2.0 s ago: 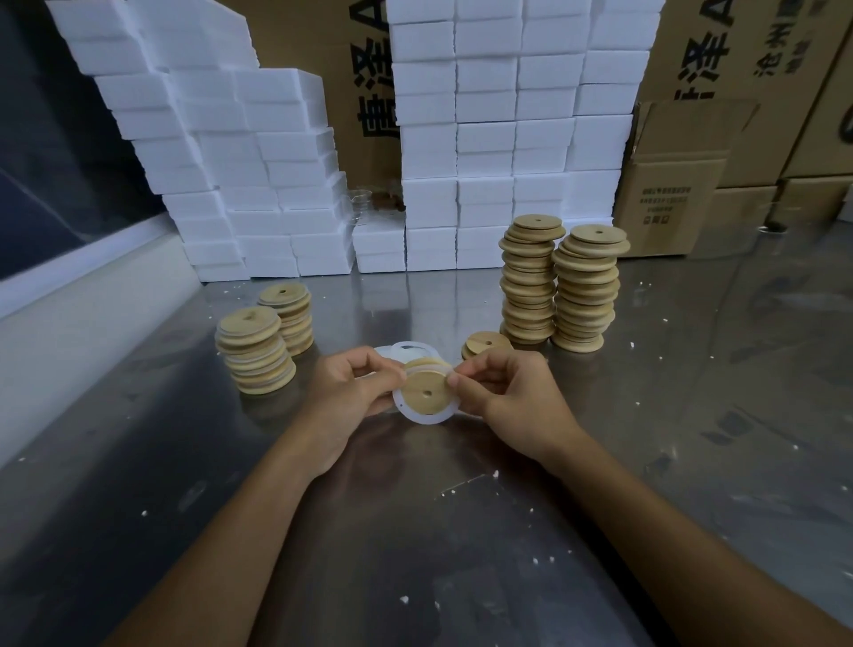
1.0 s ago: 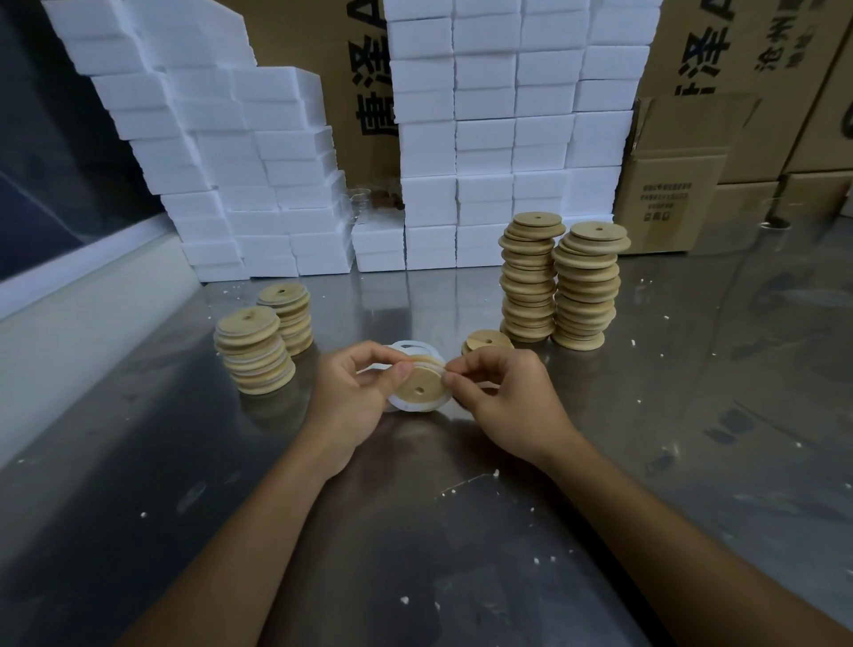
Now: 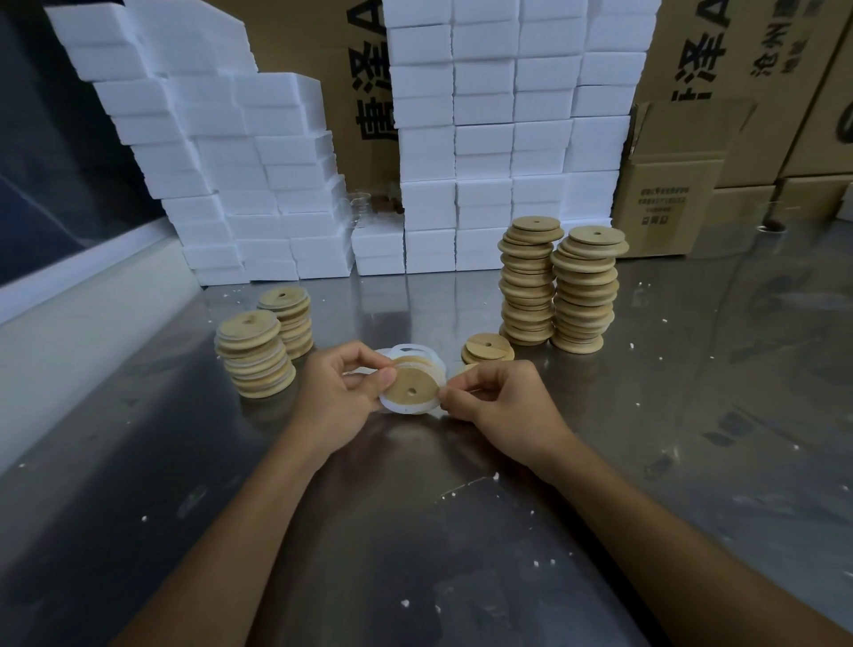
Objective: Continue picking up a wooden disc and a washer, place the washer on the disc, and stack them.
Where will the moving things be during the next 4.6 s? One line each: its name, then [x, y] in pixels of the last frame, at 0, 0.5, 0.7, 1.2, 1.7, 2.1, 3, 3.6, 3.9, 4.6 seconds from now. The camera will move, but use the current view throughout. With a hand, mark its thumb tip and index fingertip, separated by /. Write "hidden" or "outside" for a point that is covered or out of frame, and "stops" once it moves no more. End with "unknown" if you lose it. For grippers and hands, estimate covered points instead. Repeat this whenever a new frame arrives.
wooden disc with center hole: [412, 386] [429, 385] [433, 392] [428, 389] [428, 388] [424, 389] [432, 390] [421, 388] stops
translucent white ring washer: [411, 390] [431, 390] [433, 396] [429, 394] [429, 393] [426, 393] [432, 391] [421, 390] stops
left hand: [390, 373]/[392, 373] [404, 390]/[399, 386] [424, 385]/[412, 378] [413, 385]/[409, 373] [409, 392]/[398, 381] [407, 393]/[413, 361] [418, 404]/[424, 380] [441, 392]/[442, 370] [439, 392]/[439, 367] [431, 388]/[424, 368]
right hand: [441, 393]/[444, 397] [456, 378]/[456, 378] [456, 373]/[454, 374] [455, 384]/[451, 381] [455, 382]/[453, 382] [454, 381]/[454, 383] [459, 378]/[457, 380] [445, 384]/[440, 380] stops

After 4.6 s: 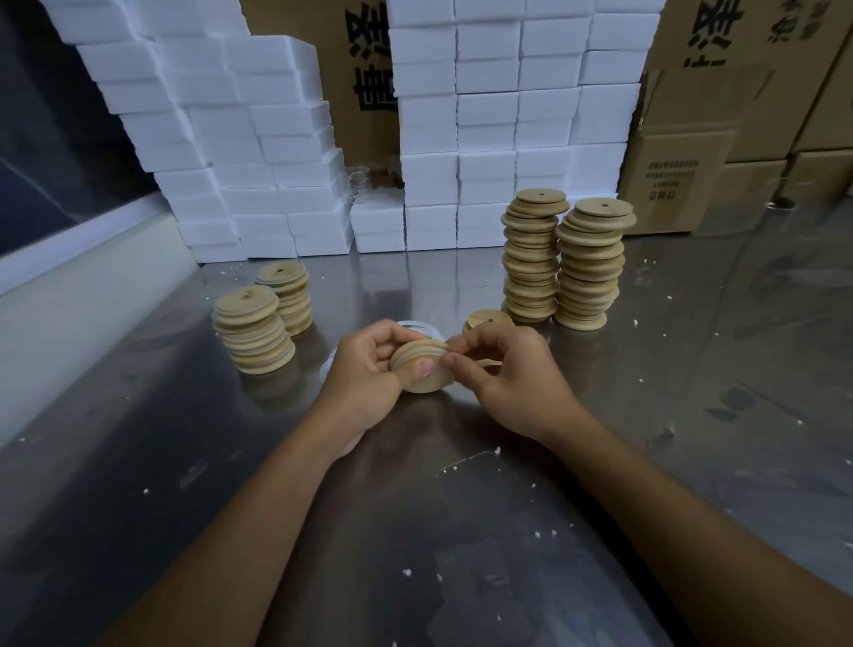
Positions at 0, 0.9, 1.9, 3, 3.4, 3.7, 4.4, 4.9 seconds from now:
wooden disc with center hole: [422, 365] [419, 368] [434, 341] [306, 328] [306, 349] [301, 345] [284, 344] [284, 344]
translucent white ring washer: [422, 367] [421, 369] [435, 343] [306, 331] [306, 352] [301, 347] [285, 347] [285, 347]
wooden disc with center hole: hidden hidden [471, 365] [471, 365] [471, 365] [471, 365] [475, 362] [493, 349]
short stack of wooden discs with washers: [253, 330] [253, 330] [253, 330] [253, 330] [241, 325] [234, 325] [222, 322] [222, 322]
left hand: [433, 364]/[426, 343] [427, 364]/[421, 346] [426, 337]/[422, 319] [335, 320]/[291, 321] [337, 354]/[294, 345] [310, 351]/[284, 335] [368, 360]/[347, 342] [337, 349]/[341, 334]
right hand: [446, 357]/[445, 355] [448, 360]/[448, 362] [457, 337]/[459, 329] [474, 320]/[478, 334] [477, 321]/[481, 335] [487, 334]/[488, 336] [460, 371]/[479, 349] [483, 371]/[484, 326]

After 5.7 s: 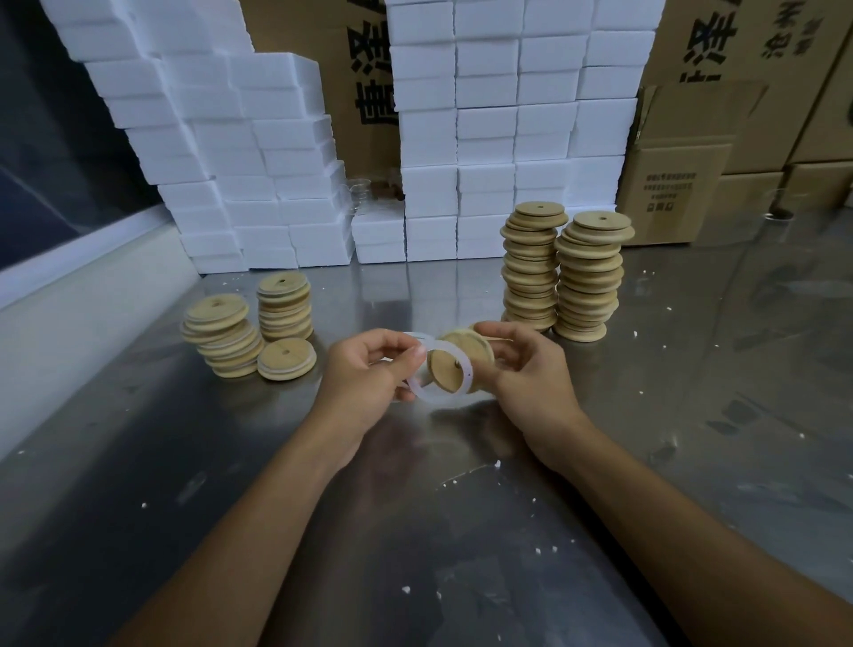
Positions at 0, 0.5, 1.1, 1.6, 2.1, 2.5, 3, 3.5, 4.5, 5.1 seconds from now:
wooden disc with center hole: [460, 362] [440, 365] [440, 372] [433, 371] stops
left hand: [420, 348]/[421, 348] [415, 346]/[414, 351] [426, 350]/[428, 352] [425, 341]/[422, 347] [424, 347]/[425, 351] [423, 358]/[425, 354] [419, 360]/[421, 360] [420, 361]/[418, 364] [424, 365]/[425, 367] [416, 363]/[420, 361]
right hand: [458, 365]/[474, 331] [458, 352]/[455, 348] [451, 355]/[457, 359] [453, 348]/[457, 355] [451, 356]/[451, 356] [451, 367]/[446, 367] [455, 364]/[449, 366] stops

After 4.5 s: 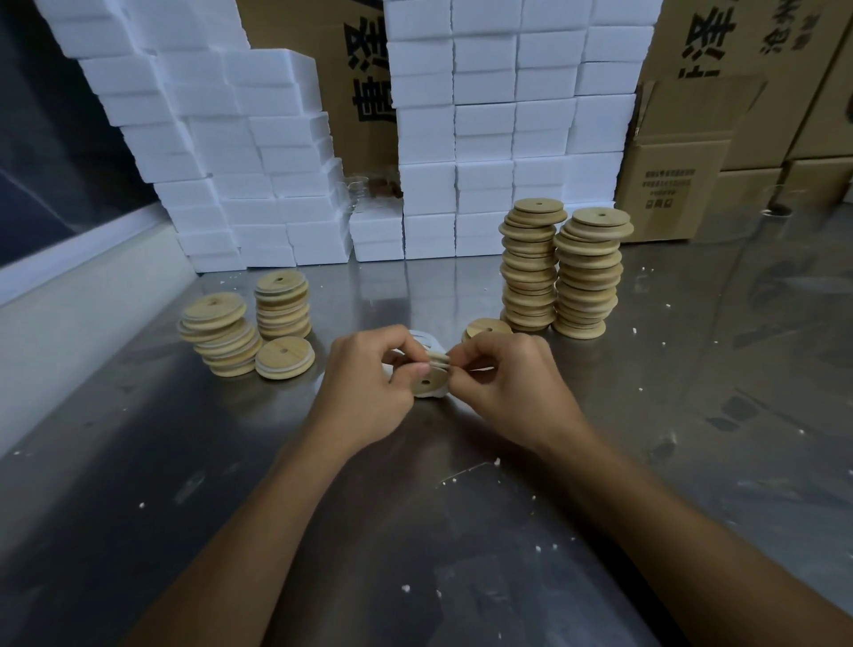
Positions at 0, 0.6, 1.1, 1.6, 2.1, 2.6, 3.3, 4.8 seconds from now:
left hand: [423, 363]/[425, 365] [415, 361]/[419, 359] [402, 363]/[401, 364] [398, 364]/[397, 367] [397, 364]/[393, 368] [393, 364]/[390, 366] [389, 359]/[386, 364] [409, 358]/[413, 357]
right hand: [453, 369]/[448, 365] [452, 367]/[453, 367] [448, 370]/[451, 375] [451, 371]/[448, 369] [447, 377]/[447, 378] [447, 383]/[448, 383] [441, 383]/[445, 392] [452, 370]/[452, 365]

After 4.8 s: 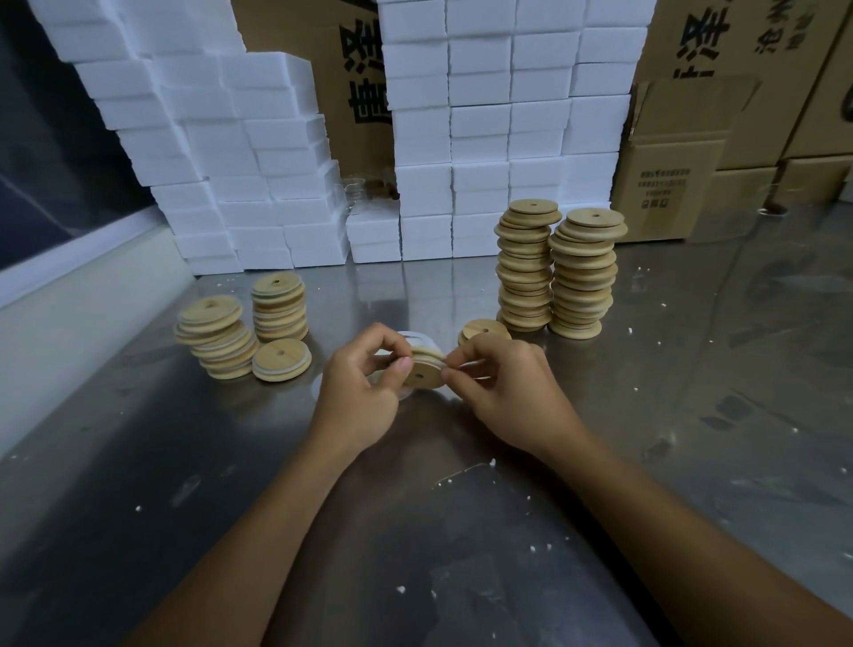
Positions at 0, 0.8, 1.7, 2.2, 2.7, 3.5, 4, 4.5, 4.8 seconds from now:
wooden disc with center hole: [421, 370] [418, 369] [417, 364] [420, 355] [430, 350] [313, 342] [272, 352] [264, 349] [264, 349]
translucent white ring washer: [421, 368] [418, 367] [417, 363] [420, 353] [430, 356] [313, 346] [272, 355] [264, 353] [264, 353]
wooden disc with center hole: [482, 332] [482, 332] [482, 332] [482, 332] [482, 332] [482, 332] [482, 332] [476, 339] [483, 352]
left hand: [405, 360]/[408, 359] [396, 360]/[399, 362] [390, 358]/[390, 359] [392, 351]/[390, 353] [411, 359]/[398, 355] [347, 340]/[311, 335] [294, 352]/[243, 357] [410, 382]/[388, 368] [413, 387]/[401, 395]
right hand: [447, 371]/[447, 367] [442, 377]/[442, 375] [442, 369]/[446, 368] [445, 361]/[451, 353] [456, 348]/[460, 346] [479, 339]/[478, 345] [475, 371]/[480, 346] [463, 369]/[474, 315] [465, 366]/[478, 334]

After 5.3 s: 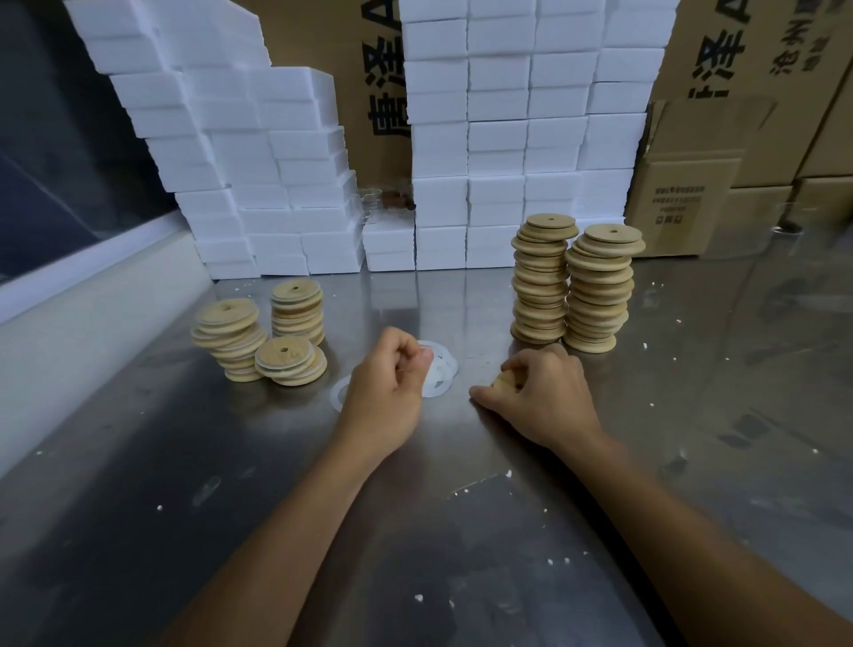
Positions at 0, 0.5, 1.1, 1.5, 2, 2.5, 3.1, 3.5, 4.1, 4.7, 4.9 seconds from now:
wooden disc with center hole: [510, 380] [505, 385] [493, 378] [461, 384] [460, 388] [449, 380] [448, 381] [448, 383] [444, 379] stops
translucent white ring washer: [417, 372] [422, 384] [440, 382] [457, 383] [454, 382] [445, 383] [443, 384] [444, 385] [440, 379] [438, 386] [435, 386]
left hand: [423, 351]/[419, 363] [412, 350]/[423, 358] [433, 357]/[439, 358] [439, 358]/[445, 361] [436, 366]/[440, 369] [422, 363]/[429, 364] [417, 369]/[423, 367] [416, 373]/[422, 367] [411, 376]/[411, 373] [427, 369]/[430, 370] [421, 371]/[421, 370]
right hand: [471, 389]/[504, 367] [455, 393]/[492, 367] [474, 344]/[472, 371] [449, 369]/[442, 369] [463, 357]/[459, 360] [462, 364]/[461, 367] [461, 369]/[465, 372] [462, 375]/[466, 373] [465, 380]/[468, 377] [460, 381]/[461, 376] [460, 383]/[465, 382]

